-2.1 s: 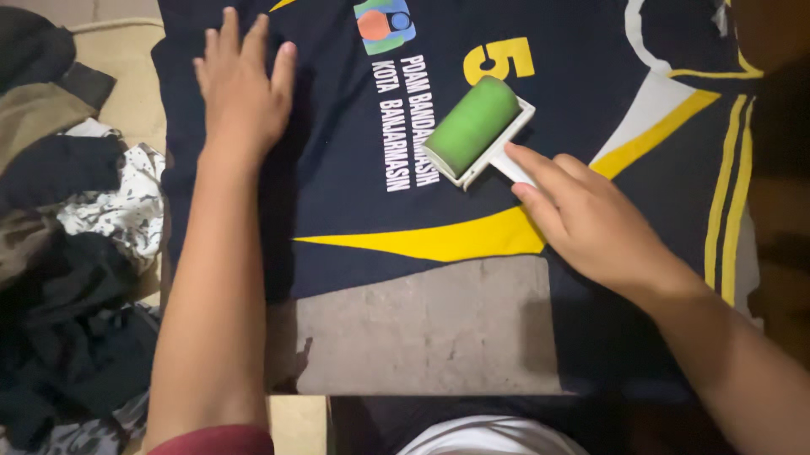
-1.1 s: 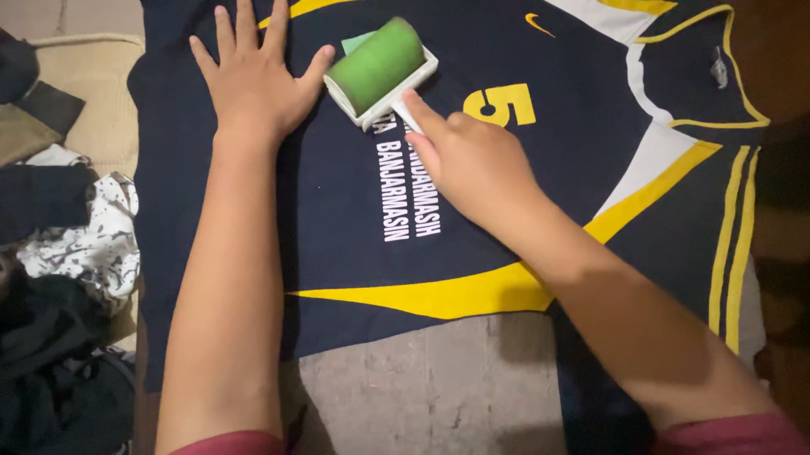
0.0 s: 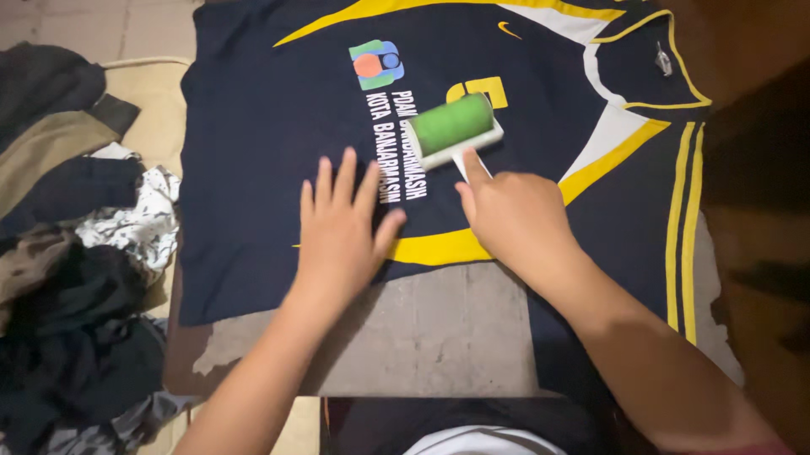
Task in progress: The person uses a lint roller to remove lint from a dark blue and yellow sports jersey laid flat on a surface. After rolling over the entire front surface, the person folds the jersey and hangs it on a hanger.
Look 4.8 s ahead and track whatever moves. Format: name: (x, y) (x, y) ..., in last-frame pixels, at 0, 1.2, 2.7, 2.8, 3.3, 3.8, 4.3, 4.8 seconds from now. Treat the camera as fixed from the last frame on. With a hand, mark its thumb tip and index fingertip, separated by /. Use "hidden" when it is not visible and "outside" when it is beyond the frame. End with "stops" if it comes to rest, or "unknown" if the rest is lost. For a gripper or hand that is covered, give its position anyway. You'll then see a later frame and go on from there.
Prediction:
green lint roller with white handle: (454, 133) (507, 250) (336, 142) (344, 150) (403, 201) (427, 228) (499, 282) (489, 282)
left hand: (398, 214)/(371, 165) (394, 276)/(341, 210) (310, 286)/(271, 260) (309, 285)/(269, 259) (305, 280)/(268, 254) (304, 278)/(267, 253) (294, 282)/(280, 262) (426, 292)/(432, 260)
right hand: (460, 189)/(470, 151) (531, 323)/(528, 269) (366, 187)/(363, 158) (375, 195)/(371, 166) (442, 250)/(436, 216) (465, 280)/(457, 244) (547, 338)/(543, 292) (542, 341)/(538, 297)

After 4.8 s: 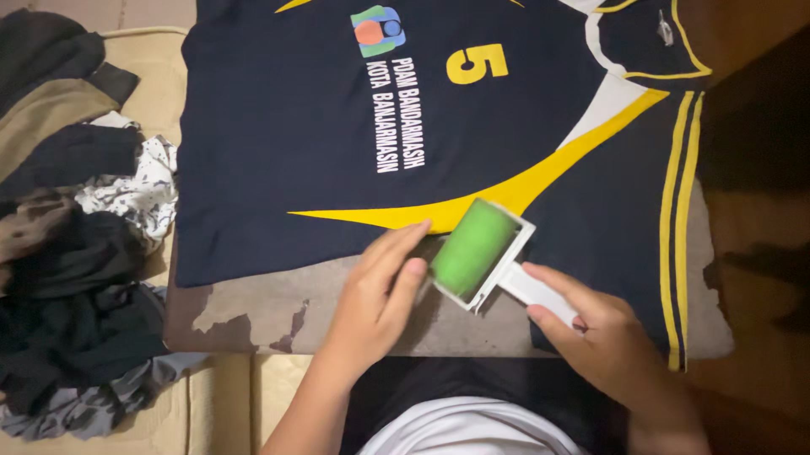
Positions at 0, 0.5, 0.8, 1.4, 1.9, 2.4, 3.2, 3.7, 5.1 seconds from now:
green lint roller with white handle: (482, 255) (557, 211) (577, 219) (535, 158) (601, 283) (553, 174) (602, 239) (665, 338) (486, 208)
left hand: (418, 262)/(424, 230) (465, 274)/(469, 251) (501, 294)/(509, 261) (506, 318)/(515, 272) (506, 318)/(515, 273) (503, 318)/(507, 287) (528, 333)/(523, 267) (522, 346)/(518, 267) (436, 293)/(407, 241)
right hand: (533, 313)/(531, 271) (585, 275)/(598, 239) (603, 281)/(620, 248) (553, 215)/(563, 183) (620, 345)/(634, 315) (569, 231)/(580, 200) (631, 302)/(643, 265) (712, 414)/(720, 370) (530, 248)/(528, 208)

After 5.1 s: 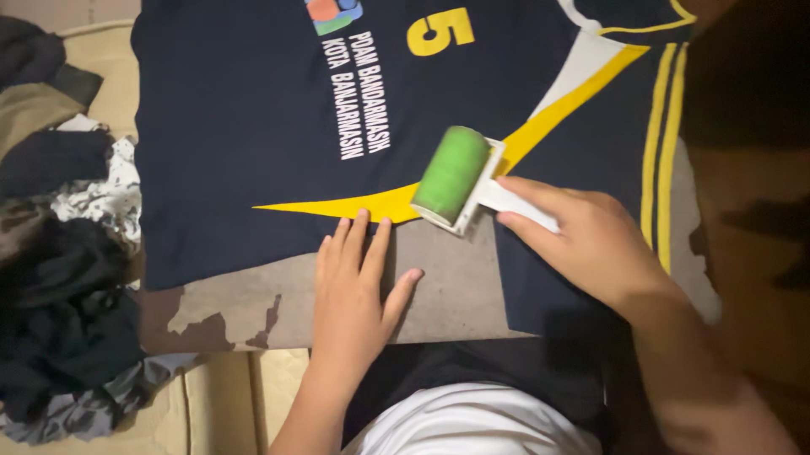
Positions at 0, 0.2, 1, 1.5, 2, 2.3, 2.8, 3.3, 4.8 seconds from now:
green lint roller with white handle: (459, 181) (400, 151) (467, 187) (314, 126) (461, 199) (314, 141) (304, 171) (290, 139) (218, 260)
left hand: (415, 272)/(382, 221) (409, 271)/(375, 225) (286, 256)/(268, 230) (286, 255)/(269, 231) (279, 257)/(266, 234) (299, 261)/(292, 241) (339, 228)/(318, 190) (299, 196)/(276, 156) (235, 316)/(210, 282)
right hand: (507, 220)/(504, 178) (444, 184)/(440, 145) (508, 225)/(513, 187) (347, 159)/(348, 128) (507, 234)/(502, 192) (344, 174)/(349, 142) (334, 256)/(323, 221) (464, 216)/(477, 165) (433, 255)/(429, 225)

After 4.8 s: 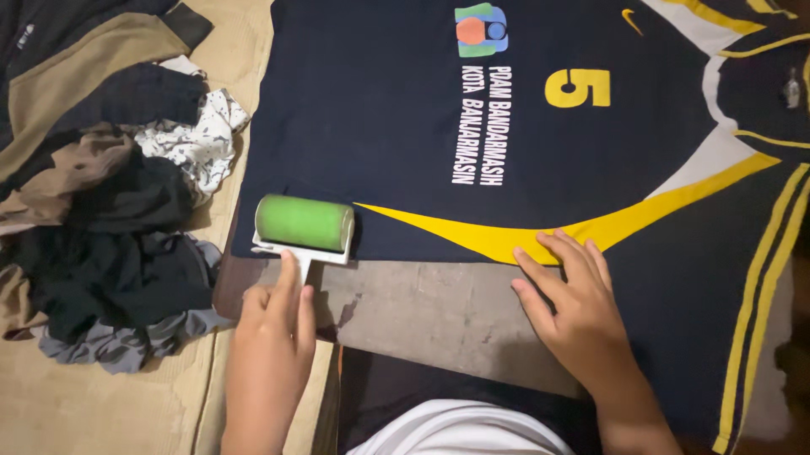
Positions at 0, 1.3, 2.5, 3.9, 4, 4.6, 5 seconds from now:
green lint roller with white handle: (302, 231) (294, 153) (301, 82) (302, 137) (305, 169) (298, 94) (311, 182)
left hand: (306, 292)/(290, 251) (302, 216)/(283, 177) (310, 135)/(291, 98) (318, 201)/(293, 159) (320, 234)/(294, 190) (315, 155)/(291, 116) (314, 240)/(297, 199)
right hand: (517, 289)/(521, 257) (523, 285)/(519, 255) (524, 294)/(520, 264) (518, 272)/(531, 234) (515, 275)/(529, 237) (537, 284)/(551, 244) (664, 253)/(694, 212)

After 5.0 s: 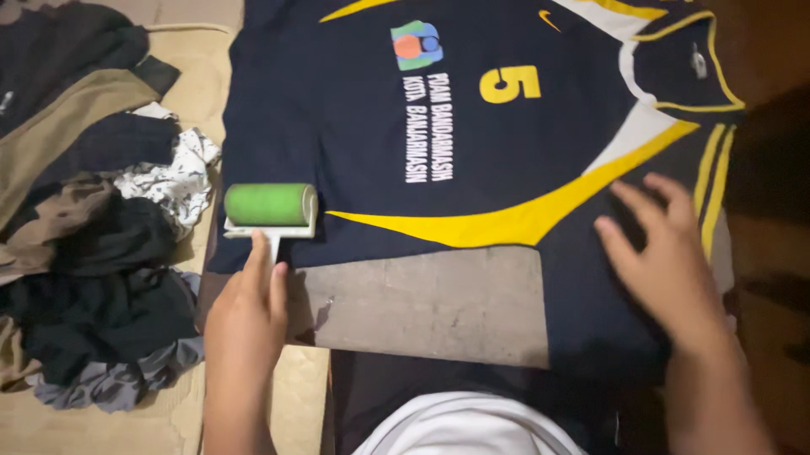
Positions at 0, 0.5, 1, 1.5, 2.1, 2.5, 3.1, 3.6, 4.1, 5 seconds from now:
green lint roller with white handle: (270, 212) (423, 172) (427, 143) (307, 105) (273, 116) (260, 118) (270, 152) stops
dark blue and yellow sports jersey: (461, 116) (443, 105) (450, 116) (590, 172) (595, 177) (587, 176) (620, 190) (649, 192) (686, 215) outside
left hand: (282, 266)/(261, 231) (406, 234)/(391, 182) (416, 202)/(403, 155) (318, 160)/(290, 123) (297, 170)/(261, 141) (350, 171)/(313, 121) (615, 172)/(650, 131) (770, 204)/outside (794, 243)/outside outside
right hand: (602, 229)/(620, 188) (651, 146)/(697, 109) (717, 158)/(736, 125) outside (737, 234)/outside (764, 263)/outside outside outside outside outside

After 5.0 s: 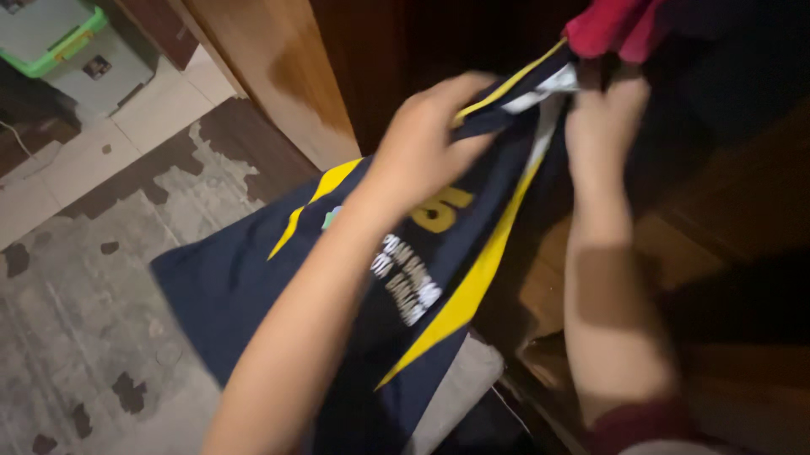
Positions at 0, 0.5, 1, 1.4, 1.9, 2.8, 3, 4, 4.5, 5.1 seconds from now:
dark blue and yellow sports jersey: (405, 259) (403, 282) (380, 317) (426, 230) (443, 193) (445, 187) (440, 196) (436, 148) stops
left hand: (498, 128)/(495, 83) (402, 132)/(395, 103) (385, 250)/(381, 220) (415, 164)/(407, 149) (392, 123)/(389, 110) (429, 77)/(452, 100) (448, 48)/(471, 48) outside outside outside
right hand: (585, 54)/(587, 41) (474, 154)/(464, 134) (431, 293)/(438, 243) (497, 172)/(491, 133) (505, 132)/(509, 122) (507, 113)/(515, 85) (503, 93)/(516, 47) outside outside outside

